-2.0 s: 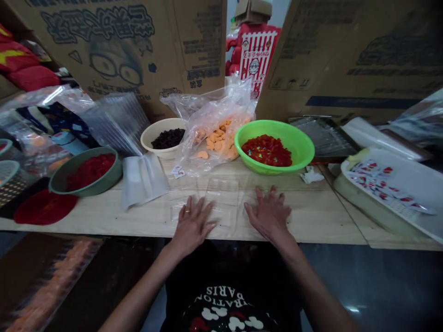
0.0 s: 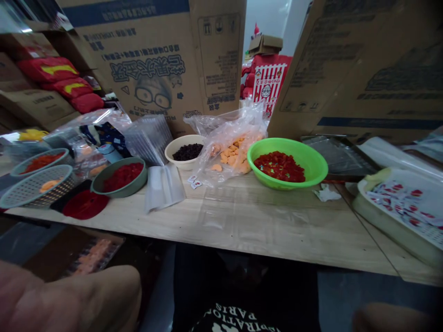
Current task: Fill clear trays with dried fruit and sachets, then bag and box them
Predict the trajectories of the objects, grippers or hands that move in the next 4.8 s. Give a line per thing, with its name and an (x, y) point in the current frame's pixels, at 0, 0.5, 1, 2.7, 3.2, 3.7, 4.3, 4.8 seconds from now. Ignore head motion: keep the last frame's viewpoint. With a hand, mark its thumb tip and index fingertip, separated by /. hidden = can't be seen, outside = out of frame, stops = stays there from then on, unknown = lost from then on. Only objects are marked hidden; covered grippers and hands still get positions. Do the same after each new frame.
white and red sachet: (195, 182) (195, 182) (195, 182) (182, 173) (188, 199) (207, 203) hidden hidden

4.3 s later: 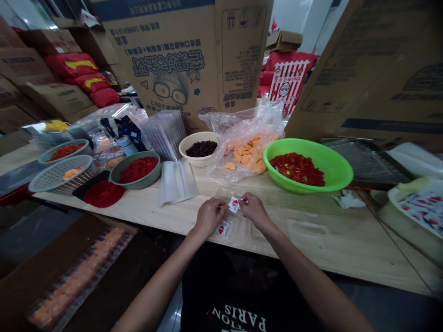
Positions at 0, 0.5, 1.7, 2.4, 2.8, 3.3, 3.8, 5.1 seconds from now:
white and red sachet: hidden (271, 208) (262, 215) (264, 218) (261, 216) (261, 211) stops
white and red sachet: hidden hidden hidden hidden hidden hidden (252, 223) (327, 220)
white and red sachet: (224, 228) (224, 228) (224, 228) (224, 228) (224, 228) (224, 228) hidden (236, 215)
left hand: (226, 206)/(226, 204) (229, 211)/(234, 211) (258, 215)/(258, 216) (254, 221)/(266, 221) (259, 219)/(259, 218) (243, 191)/(244, 189) (235, 222)/(233, 214) (233, 219)/(233, 221)
right hand: (240, 201)/(239, 202) (274, 202)/(270, 205) (289, 233)/(270, 220) (284, 226)/(272, 215) (274, 220)/(265, 215) (272, 234)/(263, 216) (255, 223)/(250, 225) (256, 230)/(247, 213)

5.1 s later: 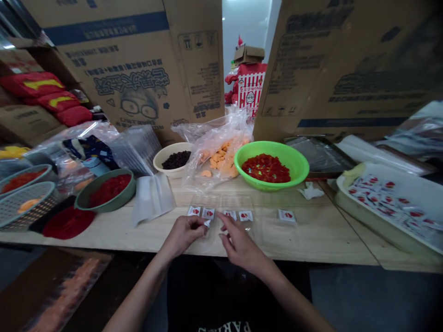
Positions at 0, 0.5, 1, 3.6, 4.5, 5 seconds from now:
white and red sachet: (207, 223) (236, 231) (275, 216) (278, 214) stops
handful of dark dried fruit: hidden hidden hidden (173, 157) (215, 199) (212, 200)
left hand: (206, 228)/(208, 230) (241, 233)/(241, 228) (212, 231)/(215, 215) (174, 149)/(176, 147) (216, 202)/(219, 201) (212, 201)/(216, 200)
right hand: (227, 236)/(217, 219) (239, 228)/(242, 232) (286, 212)/(285, 215) (230, 201)/(226, 198) (232, 202)/(224, 199) (231, 206)/(222, 205)

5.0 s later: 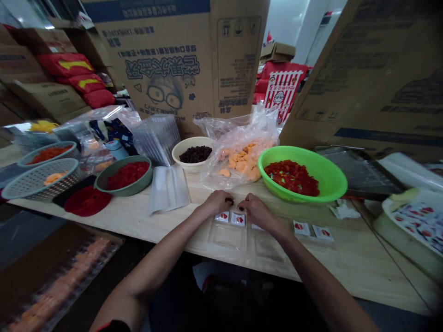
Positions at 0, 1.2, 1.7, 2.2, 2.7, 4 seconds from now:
handful of dark dried fruit: (229, 201) (266, 207) (266, 208) (263, 209) (260, 205) hidden
left hand: (229, 202)/(233, 202) (270, 201)/(270, 207) (266, 204)/(269, 207) (262, 212)/(266, 210) (263, 204)/(263, 207) (311, 216)/(305, 222)
right hand: (248, 210)/(238, 208) (289, 210)/(280, 207) (296, 216)/(284, 206) (290, 214)/(286, 211) (298, 216)/(291, 211) (323, 244)/(323, 233)

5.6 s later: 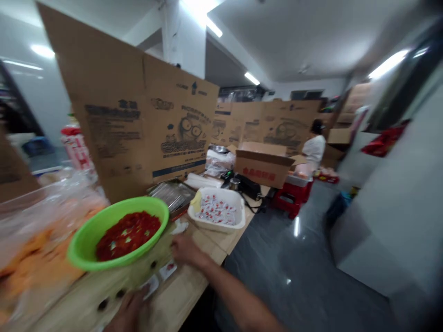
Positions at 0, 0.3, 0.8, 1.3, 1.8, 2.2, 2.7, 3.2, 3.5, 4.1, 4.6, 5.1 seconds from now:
handful of red dried fruit: hidden hidden hidden hidden hidden hidden hidden hidden (122, 245) (123, 230) outside outside
right hand: (176, 254)/(175, 250) (184, 238)/(180, 239) (172, 254)/(164, 255) (167, 266)/(155, 264) (104, 313)/(101, 306) (106, 307)/(104, 305) (108, 316)/(107, 311) (127, 248)/(122, 233) (130, 253)/(121, 244) (108, 231)/(111, 231) outside outside

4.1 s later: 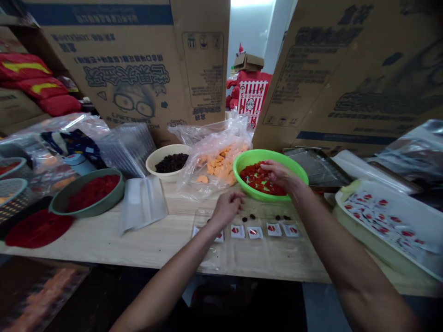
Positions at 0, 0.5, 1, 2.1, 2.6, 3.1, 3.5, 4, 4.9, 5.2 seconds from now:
handful of red dried fruit: (267, 173) (213, 201) (215, 199) (226, 206) (222, 206) (221, 207) (204, 205) (223, 207) (221, 210) (229, 203)
left hand: (240, 198)/(244, 197) (201, 201)/(199, 201) (184, 212)/(192, 207) (207, 201)/(210, 202) (168, 204)/(168, 204) (24, 211)/(35, 209) (205, 204)/(204, 199) (196, 212)/(201, 209) (196, 202)/(198, 201) (194, 202)/(196, 202)
right hand: (258, 168)/(257, 169) (210, 204)/(210, 204) (211, 203)/(211, 203) (221, 202)/(217, 202) (221, 206)/(219, 204) (199, 200)/(204, 199) (203, 201)/(198, 202) (222, 207)/(217, 209) (221, 212)/(218, 211) (227, 201)/(225, 206)

